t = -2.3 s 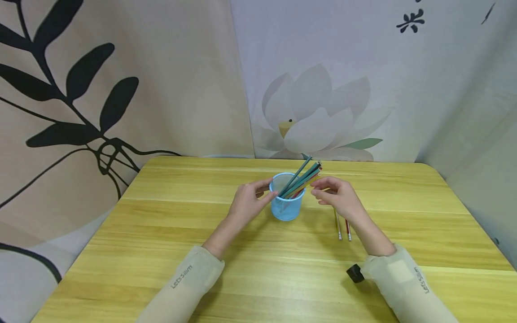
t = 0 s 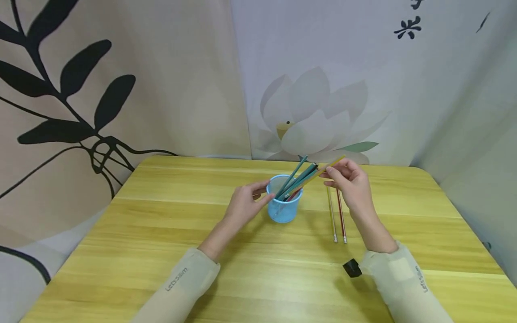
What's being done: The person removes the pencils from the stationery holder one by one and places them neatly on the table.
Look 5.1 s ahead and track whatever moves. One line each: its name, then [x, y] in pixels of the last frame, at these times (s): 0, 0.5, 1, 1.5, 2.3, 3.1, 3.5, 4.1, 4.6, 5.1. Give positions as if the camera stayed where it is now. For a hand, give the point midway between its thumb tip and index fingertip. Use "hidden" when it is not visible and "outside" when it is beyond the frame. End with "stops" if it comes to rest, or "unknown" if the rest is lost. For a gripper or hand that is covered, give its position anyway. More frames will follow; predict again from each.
yellow pencil: [313, 177] [327, 172] [346, 173] [359, 181] [362, 191] [358, 199] [356, 203] [352, 206] [351, 211] [350, 214]
right hand: [324, 169] [338, 163] [355, 159] [362, 164] [360, 173] [356, 180] [352, 184] [346, 190] [345, 194] [343, 198]

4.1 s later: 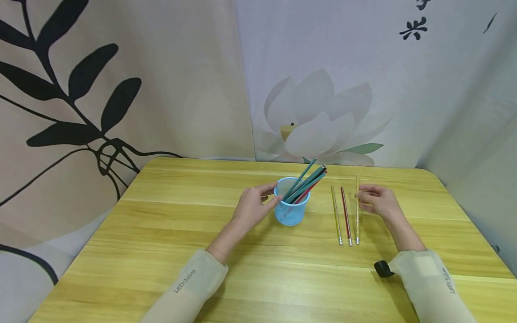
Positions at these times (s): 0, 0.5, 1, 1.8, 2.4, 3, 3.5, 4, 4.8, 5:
yellow pencil: [357, 208] [355, 213] [356, 217] [356, 218] stops
right hand: [351, 191] [350, 196] [348, 200] [347, 201] [348, 199] [348, 195] [347, 192] [341, 191] [322, 189] [317, 188]

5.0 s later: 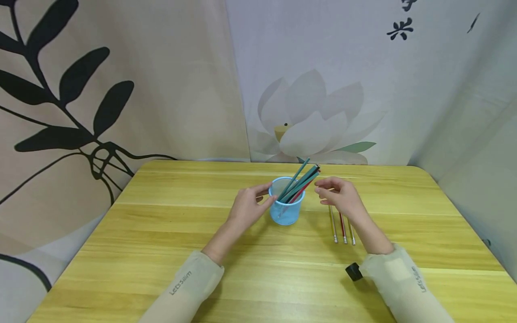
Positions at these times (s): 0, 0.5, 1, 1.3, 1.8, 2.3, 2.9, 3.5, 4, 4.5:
pink-red pencil: [299, 194] [299, 194] [299, 194] [299, 193] [305, 189] [310, 184] [318, 179] [326, 175] [334, 171] [341, 171]
right hand: [311, 187] [304, 185] [303, 185] [304, 185] [309, 181] [316, 175] [325, 169] [335, 163] [343, 160] [349, 159]

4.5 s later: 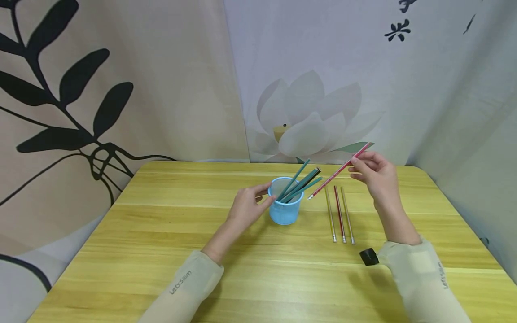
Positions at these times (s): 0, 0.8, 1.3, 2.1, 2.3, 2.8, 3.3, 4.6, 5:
pink-red pencil: [339, 170] [347, 174] [352, 178] [359, 189] [360, 191] [360, 197] [360, 201] [356, 209] [355, 211]
right hand: [348, 159] [354, 162] [358, 165] [359, 170] [358, 172] [356, 179] [353, 182] [348, 193] [347, 195]

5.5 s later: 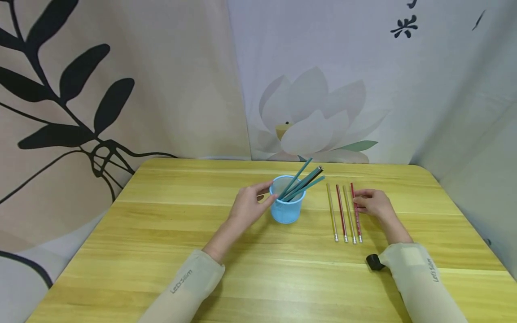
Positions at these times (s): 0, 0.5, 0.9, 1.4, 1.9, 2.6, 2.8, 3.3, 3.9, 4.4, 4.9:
light blue pencil: [304, 189] [304, 189] [304, 189] [304, 189] [304, 189] [304, 189] [304, 189] [304, 189] [303, 189] [306, 187] [315, 181]
right hand: [349, 197] [348, 198] [348, 198] [349, 195] [348, 189] [328, 184] [319, 185] [311, 185] [306, 186] [311, 181] [322, 173]

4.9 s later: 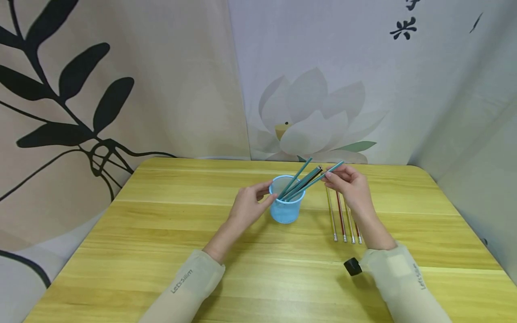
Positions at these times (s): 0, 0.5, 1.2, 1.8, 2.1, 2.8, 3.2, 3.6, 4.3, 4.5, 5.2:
light blue pencil: [314, 181] [321, 179] [335, 175] [348, 177] [354, 179] [367, 185] [370, 188] [371, 193] [370, 200] [370, 202] [366, 210]
right hand: [321, 173] [333, 169] [349, 165] [357, 162] [360, 162] [366, 165] [369, 166] [369, 170] [366, 177] [364, 179] [356, 191]

